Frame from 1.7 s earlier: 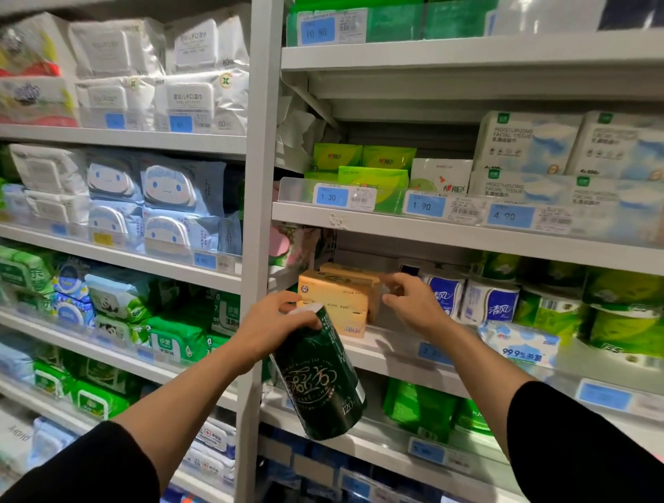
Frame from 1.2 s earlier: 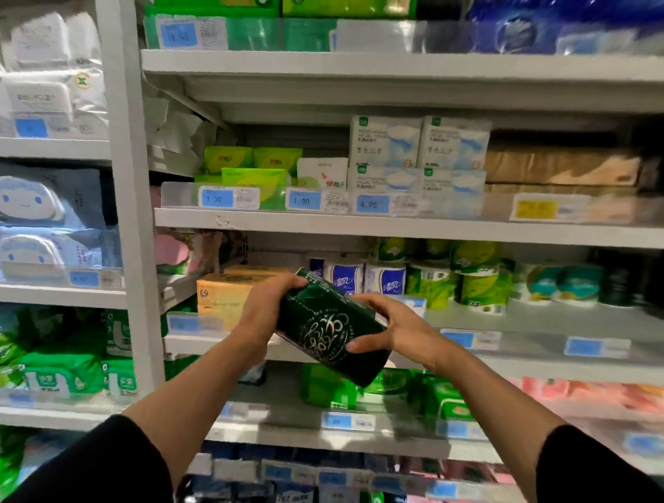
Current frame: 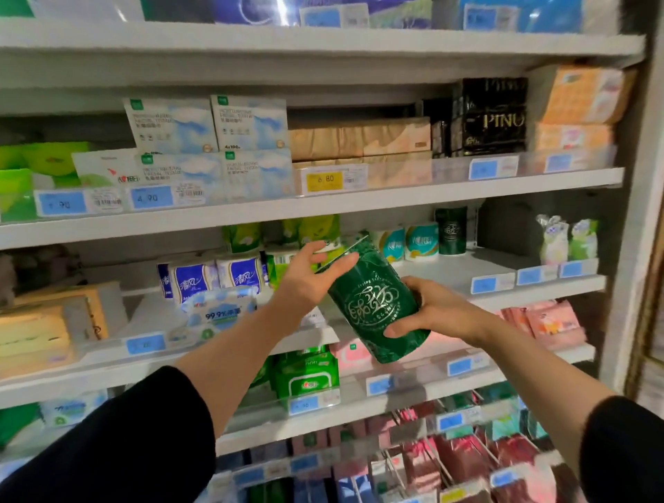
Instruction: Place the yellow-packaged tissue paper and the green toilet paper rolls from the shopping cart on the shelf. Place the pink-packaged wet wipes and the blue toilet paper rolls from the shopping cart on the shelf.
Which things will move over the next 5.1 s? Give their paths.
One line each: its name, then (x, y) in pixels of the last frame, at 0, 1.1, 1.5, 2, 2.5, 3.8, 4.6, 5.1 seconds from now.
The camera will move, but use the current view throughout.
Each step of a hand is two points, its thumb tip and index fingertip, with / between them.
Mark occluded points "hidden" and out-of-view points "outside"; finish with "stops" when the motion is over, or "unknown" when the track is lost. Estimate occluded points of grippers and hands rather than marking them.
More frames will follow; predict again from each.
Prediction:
dark green toilet paper roll: (376, 301) (435, 333) (519, 227) (531, 228) (503, 241) hidden hidden hidden
left hand: (356, 252)/(334, 243) (345, 374)/(339, 320) (414, 335)/(410, 286) (446, 321)/(444, 273) (443, 339)/(438, 288) outside outside outside
right hand: (386, 336)/(383, 298) (430, 368)/(447, 331) (494, 252)/(523, 239) (502, 260)/(536, 235) (489, 266)/(521, 261) outside outside outside

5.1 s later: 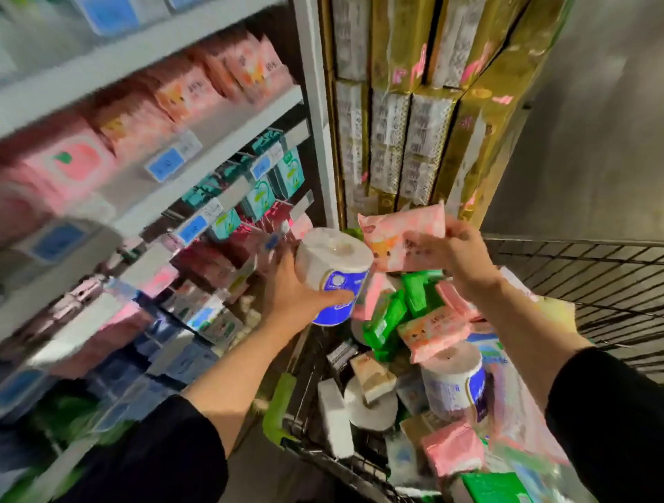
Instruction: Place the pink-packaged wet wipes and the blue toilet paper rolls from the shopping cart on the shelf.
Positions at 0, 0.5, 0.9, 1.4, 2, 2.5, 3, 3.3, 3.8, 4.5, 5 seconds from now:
blue and white toilet paper roll: (333, 275) outside outside (34, 289) (135, 206) (153, 203) (130, 197) (80, 183) outside hidden hidden
pink wet wipes pack with fox picture: (403, 240) (76, 248) (12, 313) (115, 157) (146, 118) (168, 126) (146, 127) hidden hidden hidden hidden
left hand: (356, 298)/(304, 247) outside outside (62, 280)/(4, 268) (156, 201)/(111, 196) (173, 200)/(124, 188) (125, 187)/(119, 187) (68, 171)/(52, 164) outside unknown
right hand: (407, 241)/(408, 234) (109, 225)/(117, 229) (51, 294)/(36, 292) (122, 150)/(131, 139) (163, 113)/(164, 97) (192, 119)/(173, 103) (188, 152)/(190, 155) (113, 159)/(110, 151) outside unknown

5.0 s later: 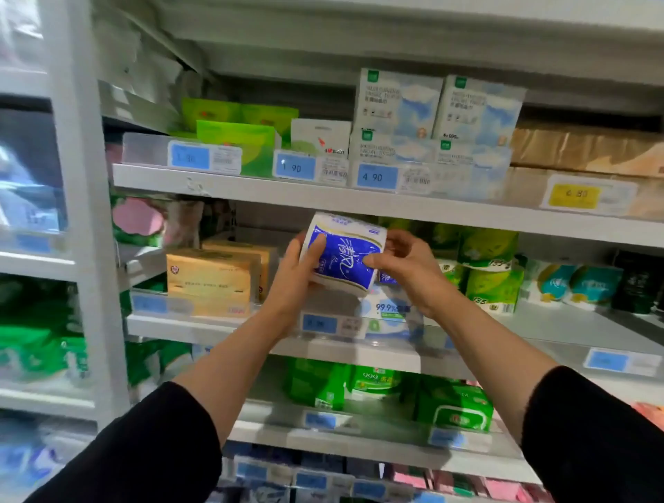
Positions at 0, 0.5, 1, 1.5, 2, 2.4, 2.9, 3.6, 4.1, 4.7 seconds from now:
blue and white toilet paper roll: (343, 252) (326, 273) (335, 288) (340, 287) (333, 291) stops
light blue dotted 99.9% wipes pack: (389, 314) (389, 314) (395, 312) (395, 314) (412, 282) (323, 416) (235, 380) (200, 383) (199, 383) hidden
left hand: (325, 238)/(320, 235) (320, 297)/(309, 247) (340, 305)/(326, 280) (353, 304)/(319, 282) (319, 306)/(296, 274) (209, 413)/(209, 394) (182, 424)/(179, 379) (176, 440)/(168, 380) (193, 461)/(188, 406) outside
right hand: (364, 264)/(375, 242) (329, 267)/(330, 243) (396, 320)/(391, 298) (409, 331)/(410, 304) (418, 305)/(436, 281) (337, 439)/(344, 397) (234, 383)/(262, 377) (219, 392)/(224, 365) (243, 406)/(259, 372) outside

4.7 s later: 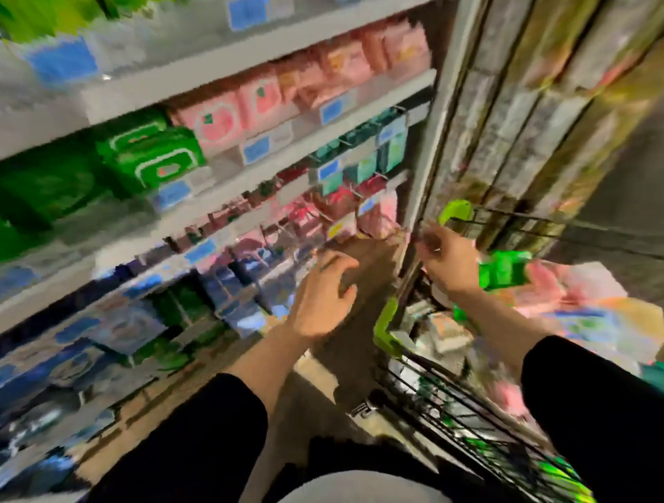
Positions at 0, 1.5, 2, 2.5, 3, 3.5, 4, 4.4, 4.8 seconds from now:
pink wet wipes pack with fox picture: hidden (506, 292) (508, 281) (471, 208) (300, 104) (241, 106) (282, 120) (302, 82) (320, 79)
pale pink and white wipes pack: hidden (595, 278) (592, 272) (584, 190) (343, 89) (286, 101) (363, 96) (376, 69) (383, 70)
left hand: (352, 289)/(355, 270) (508, 300)/(488, 291) (507, 288)/(474, 271) (470, 216)/(446, 200) (306, 116)/(282, 115) (246, 112)/(229, 85) (273, 125)/(245, 116) (293, 84)/(278, 79) (310, 84)/(304, 80)
right hand: (419, 249)/(419, 241) (601, 282)/(618, 282) (596, 289)/(607, 277) (591, 204)/(600, 191) (345, 115)/(348, 102) (285, 120)/(297, 100) (368, 95)/(375, 99) (383, 64)/(386, 70) (395, 66)/(395, 70)

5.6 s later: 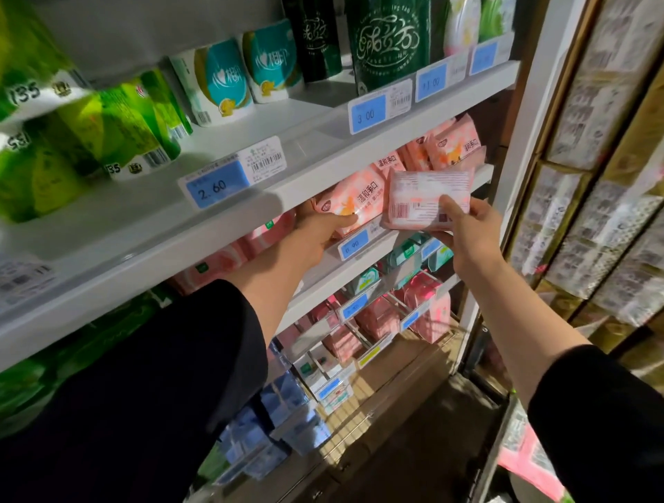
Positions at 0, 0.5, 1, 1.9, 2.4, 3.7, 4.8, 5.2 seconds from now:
pink wet wipes pack with fox picture: (376, 217) (376, 217) (376, 217) (376, 217) (376, 217) (376, 217) (402, 188) (398, 187)
pink wet wipes pack with fox picture: (353, 199) (354, 199) (355, 201) (358, 200) (362, 196) (338, 201) (325, 201) (325, 201)
pale pink and white wipes pack: (428, 199) (428, 203) (438, 168) (409, 163) (441, 164) (442, 208) (472, 195) (465, 186)
left hand: (359, 224)/(335, 211) (359, 215)/(346, 217) (357, 216)/(329, 210) (354, 219)/(340, 199) (358, 223)/(335, 194) (318, 209)/(309, 197) (396, 189)/(358, 193) (396, 204)/(384, 196)
right hand: (446, 198)/(440, 197) (447, 201)/(440, 202) (453, 172)/(456, 167) (432, 165)/(423, 161) (463, 172)/(458, 168) (468, 211)/(466, 205) (487, 208)/(483, 205) (479, 202)/(477, 198)

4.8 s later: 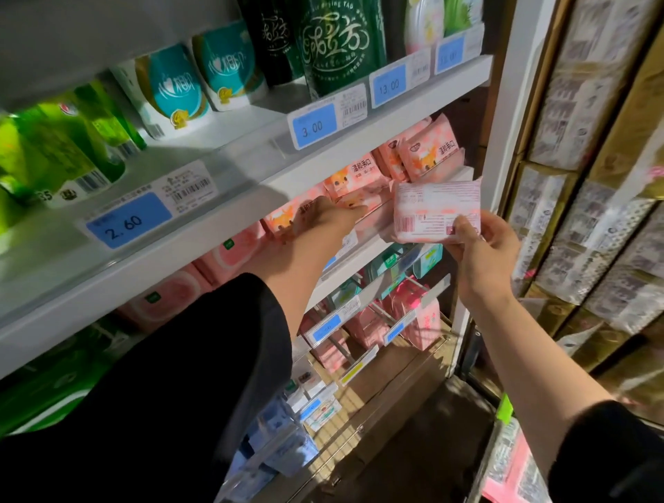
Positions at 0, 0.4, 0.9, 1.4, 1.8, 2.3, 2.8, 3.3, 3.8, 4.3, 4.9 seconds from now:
pink wet wipes pack with fox picture: (365, 202) (361, 203) (357, 202) (354, 198) (304, 223) (310, 223) (323, 214) (323, 216) (318, 228) hidden hidden
pale pink and white wipes pack: (437, 212) (428, 203) (419, 206) (430, 198) (390, 181) (358, 182) (371, 178) (367, 178) (366, 192) hidden hidden
bright pink wipes pack with gray label: (516, 467) (516, 467) (516, 467) (516, 467) (516, 467) (516, 467) (516, 467) (516, 467) (516, 467) (516, 467) (546, 460)
left hand: (365, 200)/(327, 204) (365, 217)/(354, 208) (362, 208)/(349, 204) (351, 208)/(344, 201) (291, 256)/(288, 247) (293, 263)/(295, 250) (299, 253)/(306, 233) (292, 249)/(304, 232) (477, 404)/(486, 378) outside (573, 498)/(525, 427)
right hand: (462, 218)/(459, 215) (453, 213)/(451, 208) (447, 217)/(446, 212) (457, 207)/(458, 201) (419, 187)/(422, 180) (384, 188)/(386, 168) (401, 176)/(393, 156) (401, 191)/(387, 176) (533, 369)/(536, 351) outside outside

